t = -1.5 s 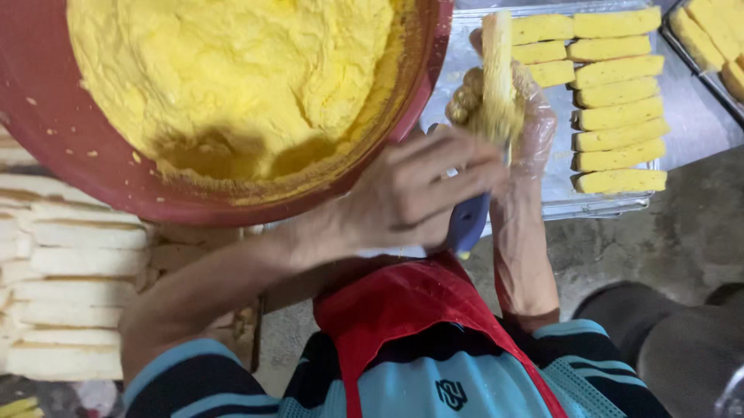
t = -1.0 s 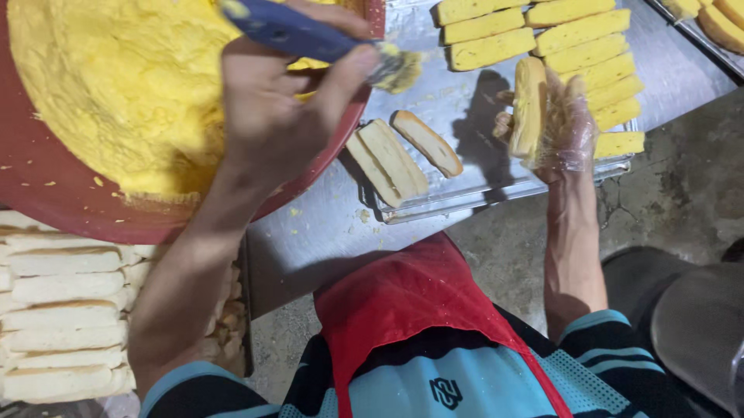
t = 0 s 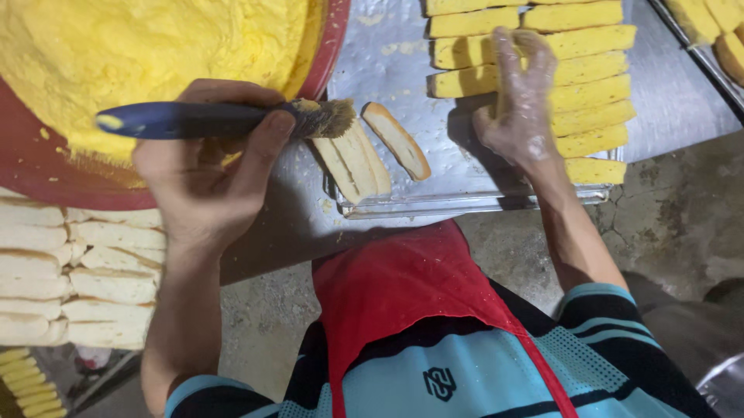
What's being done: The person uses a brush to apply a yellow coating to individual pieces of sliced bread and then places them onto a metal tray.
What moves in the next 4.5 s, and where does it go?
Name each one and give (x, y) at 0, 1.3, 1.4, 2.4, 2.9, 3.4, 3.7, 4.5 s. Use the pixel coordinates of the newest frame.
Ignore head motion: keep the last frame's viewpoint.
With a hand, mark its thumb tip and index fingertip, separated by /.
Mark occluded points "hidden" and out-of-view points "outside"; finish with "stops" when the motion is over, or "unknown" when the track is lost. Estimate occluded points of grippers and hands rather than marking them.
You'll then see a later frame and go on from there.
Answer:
blue-handled brush: (230, 120) (244, 90) (210, 96) outside (314, 63) (342, 132) (368, 169) (389, 146)
bread slice: (477, 80) (529, 73) stops
bread slice: (396, 140) (506, 81) (478, 87) (411, 86) (424, 55) (431, 39) (430, 40) (422, 52)
left hand: (275, 117)/(263, 104) (254, 93)/(259, 95) (203, 85)/(215, 77) (374, 57)/(379, 37) (334, 73)/(344, 62) (377, 167)/(376, 146) (386, 153)/(388, 122) (411, 130)/(406, 110)
right hand: (483, 94)/(498, 25) (550, 66)/(521, 40) (529, 64)/(475, 68) (451, 38)/(405, 13) (476, 11)/outside (486, 13)/(432, 7) (481, 16)/outside (456, 43)/(422, 31)

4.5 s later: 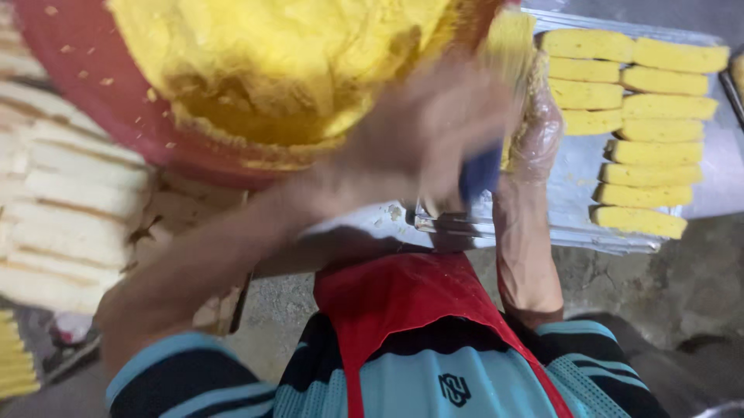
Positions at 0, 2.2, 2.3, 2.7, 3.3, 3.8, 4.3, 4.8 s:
blue-handled brush: (482, 157) hidden hidden (320, 115) (402, 37) (469, 51) (491, 85) (594, 33)
bread slice: (509, 75) (519, 128) (530, 128) (559, 117) (505, 118) (518, 89) (529, 94) (542, 138)
right hand: (543, 75)/(509, 56) (581, 93)/(518, 78) (603, 99)/(531, 78) (614, 105)/(576, 82) (566, 87)/(524, 64) (557, 54)/(506, 32) (577, 61)/(529, 38) (643, 84)/(536, 61)

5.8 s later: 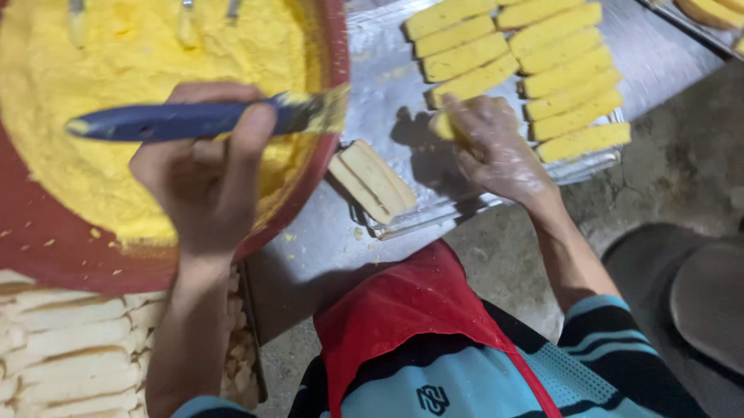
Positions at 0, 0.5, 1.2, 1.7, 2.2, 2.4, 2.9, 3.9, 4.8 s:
blue-handled brush: (215, 118) (246, 160) (225, 195) (95, 250) (264, 149) (262, 136) (249, 123) (350, 225) (285, 223)
bread slice: (456, 123) (470, 121) (468, 119) (465, 103) stops
bread slice: (387, 174) (387, 174) (387, 174) (339, 164) (463, 108) (444, 100) (354, 137) (359, 86) (345, 68)
left hand: (262, 114)/(262, 105) (280, 154)/(273, 148) (265, 184)/(253, 176) (125, 224)/(126, 217) (277, 164)/(276, 161) (274, 147)/(278, 149) (279, 141)/(278, 123) (369, 210)/(357, 178) (315, 212)/(301, 197)
right hand: (464, 143)/(454, 92) (470, 125)/(466, 88) (464, 133)/(466, 99) (360, 188)/(354, 164) (514, 97)/(481, 85) (500, 92)/(470, 68) (396, 91)/(366, 74) (398, 47)/(370, 35) (397, 37)/(359, 41)

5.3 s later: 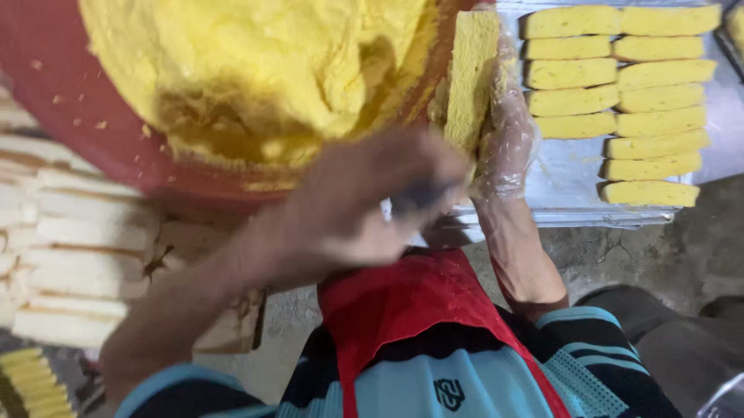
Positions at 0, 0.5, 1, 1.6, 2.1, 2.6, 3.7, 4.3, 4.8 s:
blue-handled brush: (425, 195) (378, 36) (333, 111) (498, 183) (516, 237) (507, 158) (344, 92) (549, 43) (534, 11)
bread slice: (470, 87) (492, 123) (563, 96) (543, 95) (545, 102) (530, 93) (588, 107) (541, 128) (543, 143)
left hand: (450, 182)/(452, 169) (370, 41)/(345, 52) (349, 122)/(348, 125) (520, 168)/(546, 145) (532, 216)/(559, 187) (528, 146)/(551, 116) (357, 87)/(357, 87) (564, 113)/(558, 103) outside
right hand: (510, 75)/(493, 49) (537, 99)/(493, 92) (593, 91)/(574, 78) (579, 76)/(541, 61) (606, 63)/(571, 25) (583, 76)/(548, 59) (664, 94)/(605, 66) (634, 96)/(555, 63) (565, 143)/(539, 97)

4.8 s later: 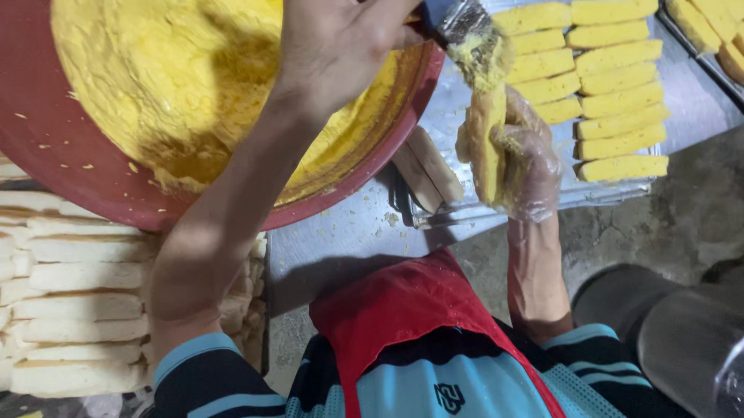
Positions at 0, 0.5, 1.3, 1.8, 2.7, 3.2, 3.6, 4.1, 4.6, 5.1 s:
blue-handled brush: (448, 12) (484, 147) (372, 172) (362, 176) (253, 186) (276, 120) (276, 113) (382, 116) (424, 173) (381, 102)
bread slice: (488, 134) (512, 118) (511, 162) (518, 138) (534, 150) stops
bread slice: (436, 166) (436, 166) (436, 166) (436, 166) (425, 151) (504, 126) (506, 111) (414, 128) (434, 67) (416, 116)
left hand: outside (497, 159)/(515, 139) (398, 178)/(398, 157) (387, 182)/(387, 161) (293, 179)/(283, 167) (296, 140)/(287, 136) (283, 112)/(285, 114) (395, 117)/(403, 85) (423, 98)/(432, 104) (391, 103)/(403, 77)
right hand: (506, 131)/(477, 89) (543, 93)/(519, 70) (546, 185)/(563, 161) (514, 156)/(527, 144) (424, 176)/(440, 144) (536, 135)/(531, 112) (575, 106)/(543, 71) (468, 73)/(437, 46) (470, 66)/(446, 35) (451, 72)/(431, 48)

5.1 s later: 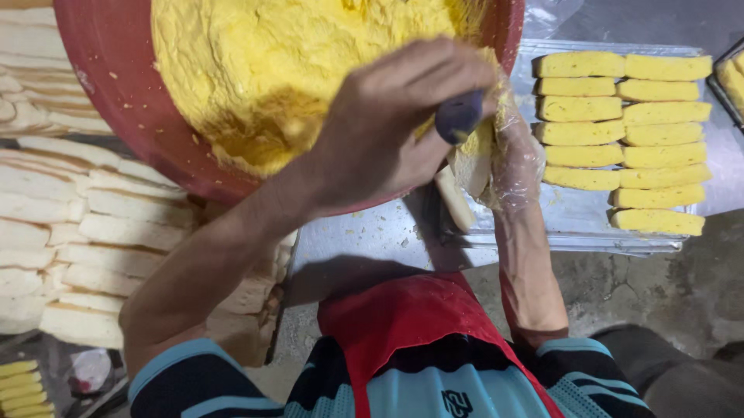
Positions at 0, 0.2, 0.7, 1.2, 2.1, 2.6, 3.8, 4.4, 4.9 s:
blue-handled brush: (462, 114) (477, 205) (417, 123) (442, 159) (341, 93) (357, 110) hidden (299, 56) (446, 190)
bread slice: (477, 134) (492, 87) (476, 95) (496, 88) (529, 95) (549, 110) (514, 141) (496, 105) (471, 105)
left hand: (468, 116)/(488, 94) (479, 168)/(499, 159) (445, 137)/(445, 123) (457, 187)/(469, 167) (379, 139)/(374, 127) (370, 103)/(374, 100) unknown
right hand: (506, 102)/(488, 80) (522, 86)/(495, 73) (522, 71)/(480, 48) (536, 88)/(502, 65) (599, 85)/(543, 70) (632, 101)/(575, 83) (609, 118)/(533, 111) (584, 103)/(540, 82) (507, 73)/(473, 64)

